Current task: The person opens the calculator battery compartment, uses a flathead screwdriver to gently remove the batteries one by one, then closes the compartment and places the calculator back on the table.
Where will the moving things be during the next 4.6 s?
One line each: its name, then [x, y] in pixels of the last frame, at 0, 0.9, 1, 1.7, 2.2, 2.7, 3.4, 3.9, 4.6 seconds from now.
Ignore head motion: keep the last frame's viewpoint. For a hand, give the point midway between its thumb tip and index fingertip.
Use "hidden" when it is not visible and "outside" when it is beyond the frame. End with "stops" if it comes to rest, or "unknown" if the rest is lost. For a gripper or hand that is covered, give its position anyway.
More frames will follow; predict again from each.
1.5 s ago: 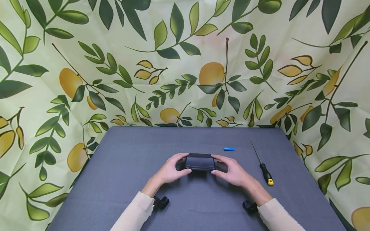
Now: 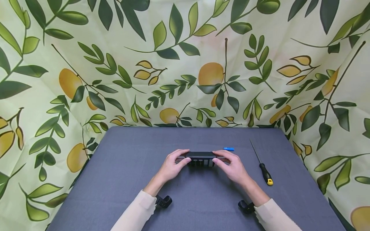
black desktop calculator: [201, 159] [201, 165] [201, 166] [200, 169] [200, 173] [200, 176] stops

